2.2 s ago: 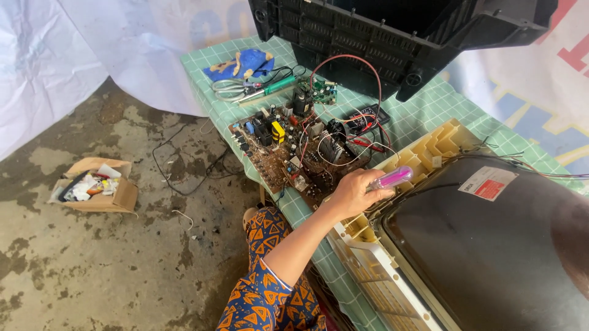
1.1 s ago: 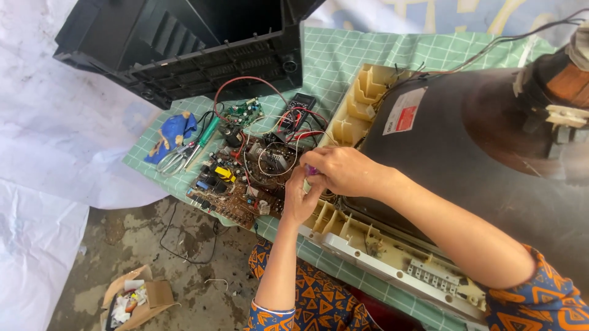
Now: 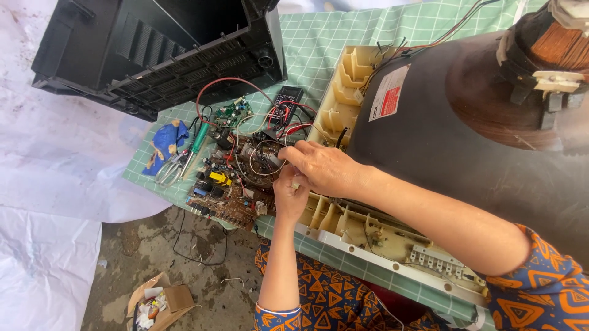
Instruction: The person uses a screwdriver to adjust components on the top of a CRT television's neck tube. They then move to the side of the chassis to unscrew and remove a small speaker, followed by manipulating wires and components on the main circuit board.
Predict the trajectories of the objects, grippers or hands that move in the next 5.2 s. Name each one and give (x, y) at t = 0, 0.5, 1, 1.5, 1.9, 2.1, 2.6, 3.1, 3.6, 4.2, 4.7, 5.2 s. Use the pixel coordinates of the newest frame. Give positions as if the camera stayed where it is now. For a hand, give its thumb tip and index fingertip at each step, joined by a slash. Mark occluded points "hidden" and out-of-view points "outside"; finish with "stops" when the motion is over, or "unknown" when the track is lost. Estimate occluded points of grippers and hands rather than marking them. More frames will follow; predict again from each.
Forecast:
purple-handled screwdriver: hidden hidden hidden (300, 168) (298, 168) (297, 168) (294, 167) hidden hidden (290, 166) stops
left hand: (308, 172)/(308, 180) (308, 170)/(305, 163) (309, 167)/(307, 175) (309, 174)/(309, 169) (303, 170)/(300, 162) (304, 174)/(304, 177) (298, 172)/(300, 164) (303, 181)/(296, 165) (300, 186)/(292, 168) (302, 183)/(295, 174) (301, 182)/(291, 165) (301, 182)/(295, 172)
right hand: (292, 178)/(288, 156) (300, 169)/(287, 149) (293, 176)/(297, 157) (294, 173)/(299, 155) (296, 175)/(291, 162) (294, 169)/(294, 156) (283, 173)/(285, 154) (290, 177)/(269, 150) (285, 173)/(269, 148) (278, 174)/(264, 158) (285, 176)/(263, 152) (285, 179)/(260, 152)

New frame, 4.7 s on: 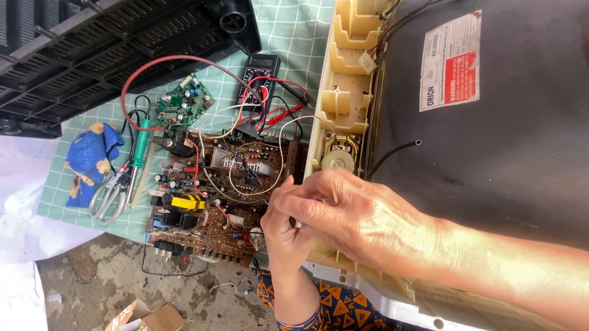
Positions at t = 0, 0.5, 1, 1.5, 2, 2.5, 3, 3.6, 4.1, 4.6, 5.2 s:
purple-handled screwdriver: (315, 203) (312, 203) (310, 208) (309, 213) (307, 219) hidden hidden (317, 218) (318, 217) (334, 193) outside
small dark screw: hidden hidden hidden hidden hidden hidden hidden hidden hidden (315, 234) outside
left hand: (329, 213)/(310, 193) (330, 214)/(320, 202) (328, 215)/(323, 197) (331, 217)/(321, 195) (332, 226)/(319, 199) (337, 222)/(323, 198) (336, 220)/(328, 198) (335, 223)/(320, 196) (342, 228)/(328, 194) (283, 219)/(292, 173) (298, 310)/(293, 278)
right hand: (320, 229)/(281, 203) (323, 237)/(276, 206) (320, 235)/(281, 199) (325, 237)/(283, 202) (320, 237)/(282, 198) (318, 237)/(285, 210) (325, 237)/(282, 207) (314, 236)/(287, 193) (318, 235)/(295, 189) (330, 212)/(324, 151) (517, 316)/outside

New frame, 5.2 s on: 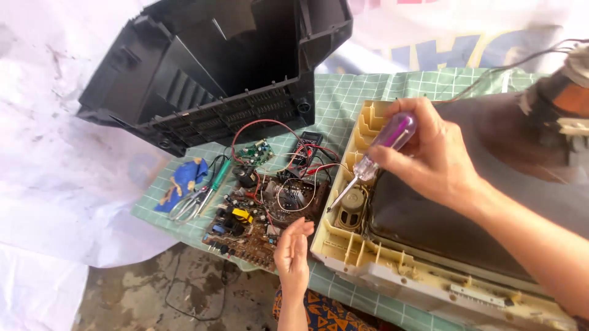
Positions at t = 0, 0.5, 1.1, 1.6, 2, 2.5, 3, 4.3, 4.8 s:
purple-handled screwdriver: (370, 165) (553, 262) outside outside outside outside outside outside outside
small dark screw: (329, 210) (366, 254) (469, 318) hidden hidden hidden hidden outside hidden
left hand: (303, 236)/(304, 219) (402, 302)/(408, 274) outside outside outside outside outside (363, 286)/(363, 284) (355, 299)/(354, 294)
right hand: (374, 154)/(387, 112) outside outside outside outside outside outside outside outside

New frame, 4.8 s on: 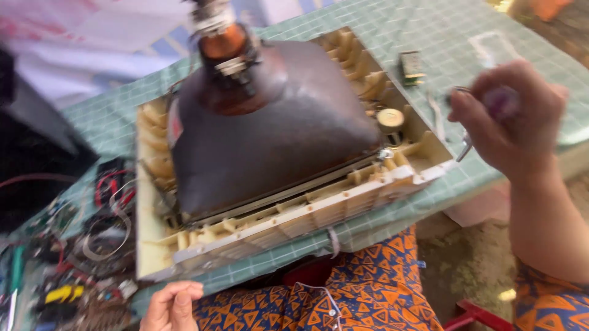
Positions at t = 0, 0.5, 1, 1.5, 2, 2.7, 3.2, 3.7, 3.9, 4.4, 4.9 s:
purple-handled screwdriver: (488, 118) (238, 182) (51, 189) (70, 180) (86, 178) (62, 180) (44, 186) (81, 188) (84, 187) stops
left hand: (181, 293)/(185, 289) (86, 297)/(81, 292) (108, 251)/(101, 244) (122, 248)/(113, 241) stops
right hand: (453, 99)/(473, 95) (243, 195)/(265, 188) (45, 199)/(38, 181) (61, 187)/(58, 171) (68, 181)/(76, 166) (41, 170)/(48, 163) (29, 172)/(30, 169) (68, 188)/(71, 178) (68, 187)/(74, 176) stops

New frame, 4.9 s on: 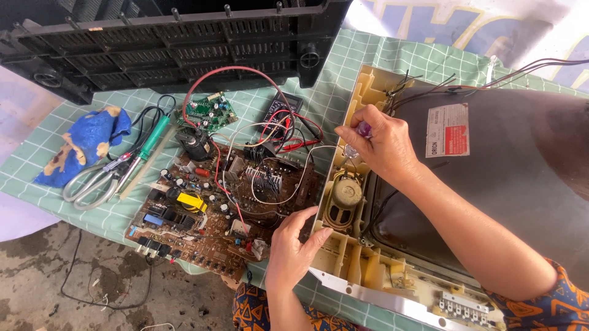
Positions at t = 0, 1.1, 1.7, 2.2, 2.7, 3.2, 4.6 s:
right hand: (340, 130)/(358, 127) (339, 131)/(357, 128) (341, 130)/(359, 127) (348, 128)/(364, 116) (367, 140)/(370, 122) (366, 157)/(366, 140) (362, 146)/(363, 128)

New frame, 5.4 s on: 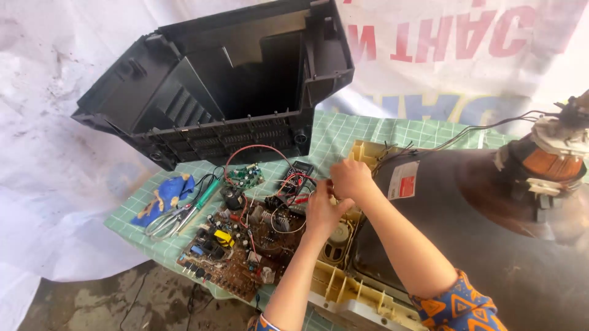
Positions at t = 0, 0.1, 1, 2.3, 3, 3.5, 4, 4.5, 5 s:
left hand: (353, 203)/(333, 184) (353, 203)/(337, 187) (345, 188)/(343, 191) (341, 191)/(339, 187) (346, 193)/(345, 189) (342, 195)/(343, 190) (345, 193)/(343, 188) (346, 190)/(344, 185) (347, 192)/(344, 191)

